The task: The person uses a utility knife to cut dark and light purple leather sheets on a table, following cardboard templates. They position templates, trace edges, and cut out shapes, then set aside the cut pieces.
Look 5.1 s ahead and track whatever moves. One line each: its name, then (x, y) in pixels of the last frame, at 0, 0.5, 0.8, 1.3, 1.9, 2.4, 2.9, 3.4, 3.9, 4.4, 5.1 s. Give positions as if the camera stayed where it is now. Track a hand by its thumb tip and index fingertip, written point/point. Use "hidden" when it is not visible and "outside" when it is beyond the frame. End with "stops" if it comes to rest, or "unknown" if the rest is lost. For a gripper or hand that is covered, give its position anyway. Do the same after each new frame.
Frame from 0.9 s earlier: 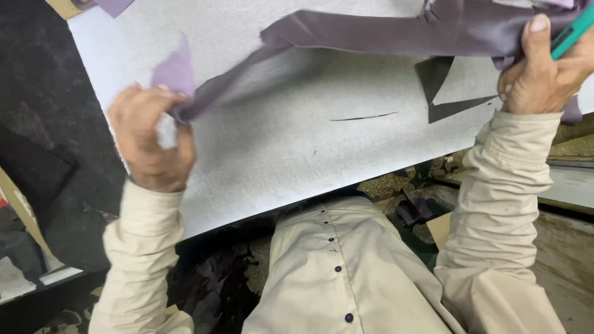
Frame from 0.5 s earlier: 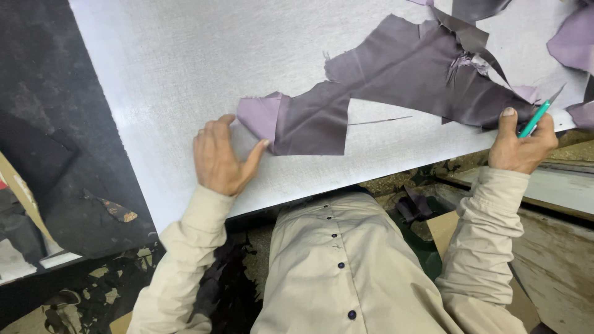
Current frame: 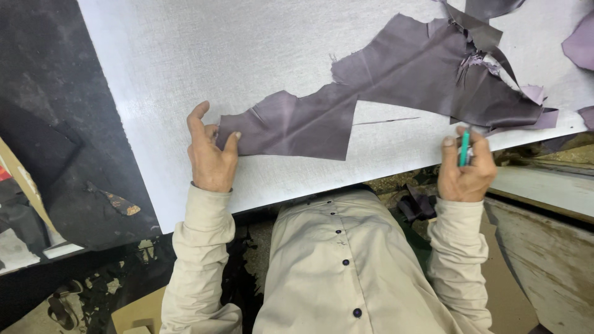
green utility knife: (464, 148) (430, 145) (433, 145) (427, 147) (264, 126) (242, 124) (311, 135) (392, 173) (333, 185) (230, 151) (219, 171)
large irregular dark purple leather sheet: (399, 76) (386, 80) (386, 80) (386, 80) (386, 80) (386, 80) (386, 80) (386, 80) (375, 92) (340, 102) (330, 114)
left hand: (234, 134)/(205, 103) (351, 178)/(314, 124) (333, 178)/(302, 122) (272, 163)/(233, 122) (237, 151)/(230, 136) (236, 154)/(230, 141) (227, 157)/(222, 144) (234, 139)/(215, 114) (225, 109)/(219, 110) (219, 118)/(218, 117) (216, 97)/(208, 99)
right hand: (453, 136)/(460, 131) (419, 139)/(420, 141) (417, 140)/(423, 142) (413, 145)/(419, 142) (277, 130)/(270, 118) (266, 131)/(248, 117) (336, 140)/(321, 127) (387, 171)/(392, 162) (327, 187)/(331, 171) (226, 149)/(233, 133) (218, 193)/(224, 177)

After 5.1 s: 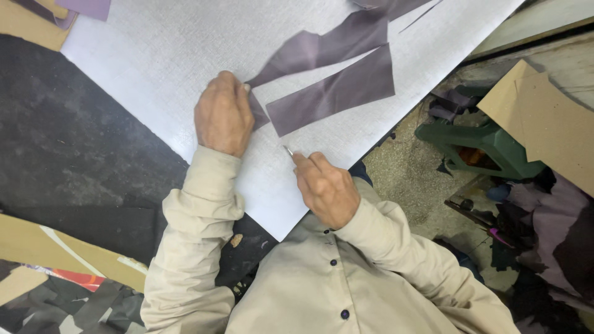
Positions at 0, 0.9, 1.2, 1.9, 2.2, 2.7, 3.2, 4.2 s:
green utility knife: (291, 153) (388, 66) (425, 58) (406, 156) (341, 137) (300, 157) (393, 198) (409, 24)
large irregular dark purple leather sheet: (371, 26) outside outside outside outside outside outside outside
rectangular purple leather strip: (331, 95) (326, 100) (328, 99) (312, 133) (310, 163) (152, 183) stops
left hand: (245, 84)/(238, 90) (295, 123)/(281, 104) (292, 124)/(279, 107) (300, 161)/(284, 143) (310, 227)/(289, 197) (235, 237)/(205, 230) (289, 154)/(281, 137) (337, 33)/(319, 24)
right hand: (302, 174)/(298, 156) (354, 74)/(343, 68) (393, 59)/(384, 56) (379, 153)/(370, 146) (308, 132)/(314, 133) (272, 158)/(261, 134) (370, 193)/(360, 187) (403, 23)/(403, 6)

